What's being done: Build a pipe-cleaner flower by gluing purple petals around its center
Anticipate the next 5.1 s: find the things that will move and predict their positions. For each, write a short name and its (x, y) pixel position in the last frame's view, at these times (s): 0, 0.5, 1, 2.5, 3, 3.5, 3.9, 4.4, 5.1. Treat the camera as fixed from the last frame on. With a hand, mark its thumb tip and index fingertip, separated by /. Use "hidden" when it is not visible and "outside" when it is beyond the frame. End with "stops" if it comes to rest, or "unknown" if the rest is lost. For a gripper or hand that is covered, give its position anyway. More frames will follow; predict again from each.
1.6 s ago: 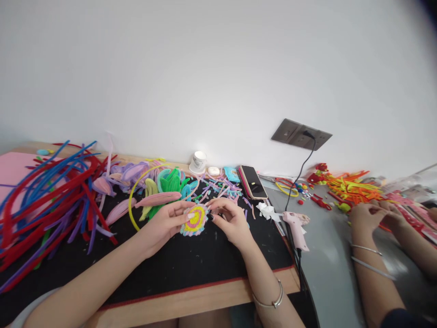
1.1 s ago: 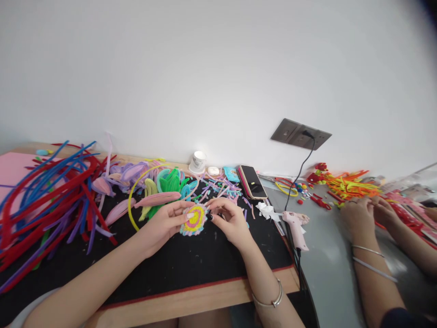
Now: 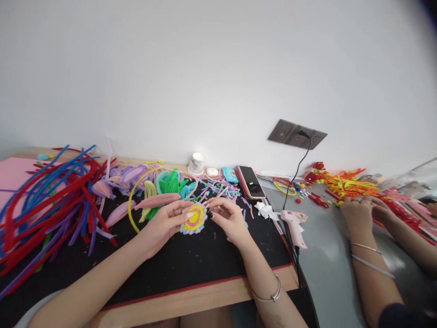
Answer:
round yellow and pink pipe-cleaner flower: (194, 219) (192, 208) (191, 209) (193, 222) (193, 222) (193, 223) (192, 224) (190, 223) (192, 226)
left hand: (193, 214)/(194, 206) (191, 207)/(181, 201) (195, 211)/(186, 197) (193, 216)/(191, 207) (192, 215)/(191, 209) (193, 216)/(192, 211) (193, 217)/(193, 214) (191, 213)/(190, 207) (195, 217)/(192, 212)
right hand: (210, 214)/(209, 207) (198, 218)/(200, 218) (200, 213)/(203, 215) (205, 218)/(200, 210) (206, 217)/(198, 209) (205, 214)/(202, 210) (203, 215)/(203, 212) (198, 220)/(194, 211) (199, 222)/(196, 216)

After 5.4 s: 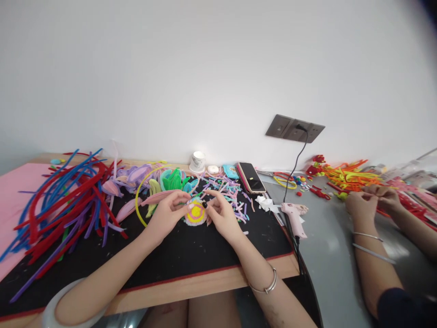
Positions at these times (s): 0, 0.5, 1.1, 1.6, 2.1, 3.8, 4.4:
round yellow and pink pipe-cleaner flower: (196, 213) (201, 209) (197, 203) (196, 210) (196, 212) (197, 214) (198, 217)
left hand: (195, 205)/(190, 199) (197, 204)/(194, 198) (195, 204)/(187, 201) (200, 213)/(197, 198) (200, 214)/(198, 200) (197, 208)/(196, 198) (197, 208)/(197, 208)
right hand: (206, 209)/(204, 195) (208, 206)/(211, 196) (210, 203)/(212, 206) (207, 210)/(213, 203) (205, 212)/(211, 205) (206, 205)/(207, 207) (203, 207)/(206, 212)

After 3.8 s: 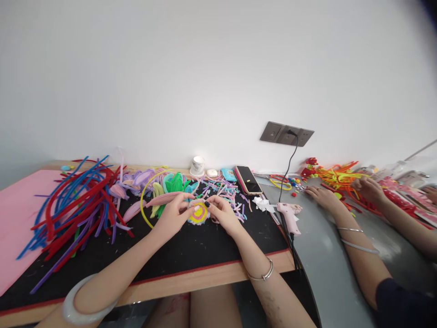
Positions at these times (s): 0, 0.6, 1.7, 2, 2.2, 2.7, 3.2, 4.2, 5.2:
round yellow and pink pipe-cleaner flower: (198, 213) (198, 215) (199, 214) (199, 215) (199, 213) (196, 206) (192, 201) (196, 206) (196, 208)
left hand: (197, 207)/(196, 199) (198, 208)/(198, 208) (196, 207)/(197, 204) (197, 208)/(197, 209) (197, 207)/(195, 204) (193, 201)/(190, 198) (189, 195)/(185, 192) (199, 207)/(194, 196) (192, 203)/(192, 199)
right hand: (206, 204)/(207, 207) (203, 206)/(206, 211) (203, 205)/(206, 211) (203, 206)/(205, 211) (204, 204)/(204, 209) (222, 193)/(225, 199) (234, 188)/(237, 200) (206, 207)/(207, 208) (221, 197)/(218, 201)

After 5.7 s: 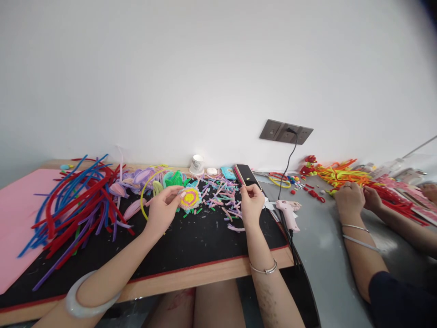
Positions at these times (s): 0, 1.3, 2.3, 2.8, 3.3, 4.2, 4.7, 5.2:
round yellow and pink pipe-cleaner flower: (190, 198) (194, 203) (200, 214) (200, 218) (198, 214) stops
short light purple pipe-cleaner piece: hidden (215, 200) (203, 202) (201, 207) (204, 203) stops
left hand: (185, 194)/(184, 190) (191, 197)/(188, 193) (200, 206)/(198, 204) (198, 211)/(202, 204) (197, 206)/(200, 204) (197, 206)/(196, 195) (199, 208)/(200, 204) (198, 205)/(198, 201)
right hand: (244, 186)/(244, 193) (220, 205)/(216, 201) (212, 202)/(207, 203) (210, 205)/(206, 207) (213, 201)/(210, 202) (215, 199)/(213, 199) (211, 203)/(211, 205) (218, 196)/(215, 197)

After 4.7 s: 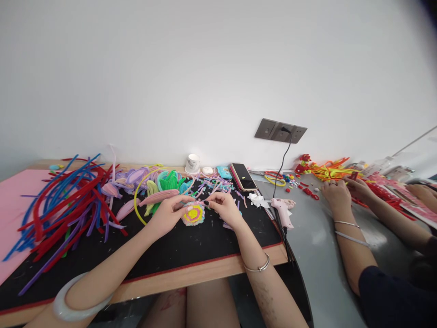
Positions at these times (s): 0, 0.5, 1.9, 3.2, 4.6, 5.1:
pink hot glue gun: (282, 210) (282, 210) (285, 205) (220, 198) (221, 199) (228, 200)
short light purple pipe-cleaner piece: (198, 203) (200, 201) (199, 197) (194, 195) stops
left hand: (194, 207)/(195, 203) (193, 204)/(193, 200) (189, 203)/(188, 200) stops
right hand: (206, 202)/(206, 204) (212, 194)/(210, 196) (285, 214)/(289, 210) (217, 204)/(220, 217) (216, 205)/(218, 217) (223, 206)/(226, 219)

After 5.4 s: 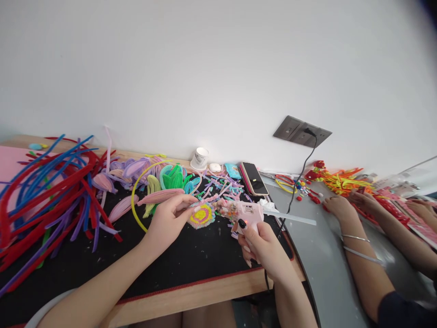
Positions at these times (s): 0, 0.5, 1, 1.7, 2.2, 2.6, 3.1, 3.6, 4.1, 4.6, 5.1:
round yellow and pink pipe-cleaner flower: (201, 215) (200, 214) (199, 212) (200, 211) (199, 211) (200, 211) (205, 221) (206, 226) (203, 230) (203, 227) (203, 225)
pink hot glue gun: (247, 215) (249, 217) (250, 219) (266, 217) (309, 222) (304, 222) (297, 224) stops
short light purple pipe-cleaner piece: (204, 200) (203, 199) (202, 197) (202, 196) (201, 196) (202, 195) (209, 206) (211, 210) stops
left hand: (198, 208)/(197, 204) (197, 206)/(195, 202) (196, 205)/(194, 201) (195, 203)/(193, 199) (195, 203)/(195, 193) (195, 204)/(196, 196) (204, 211)/(205, 207) (206, 217)/(207, 210) (205, 221)/(207, 213) (204, 219)/(206, 213) (203, 216)/(204, 212)
right hand: (240, 221)/(238, 233) (243, 224)/(241, 237) (242, 227)/(242, 241) (260, 223)/(261, 237) (304, 231)/(306, 229) unknown

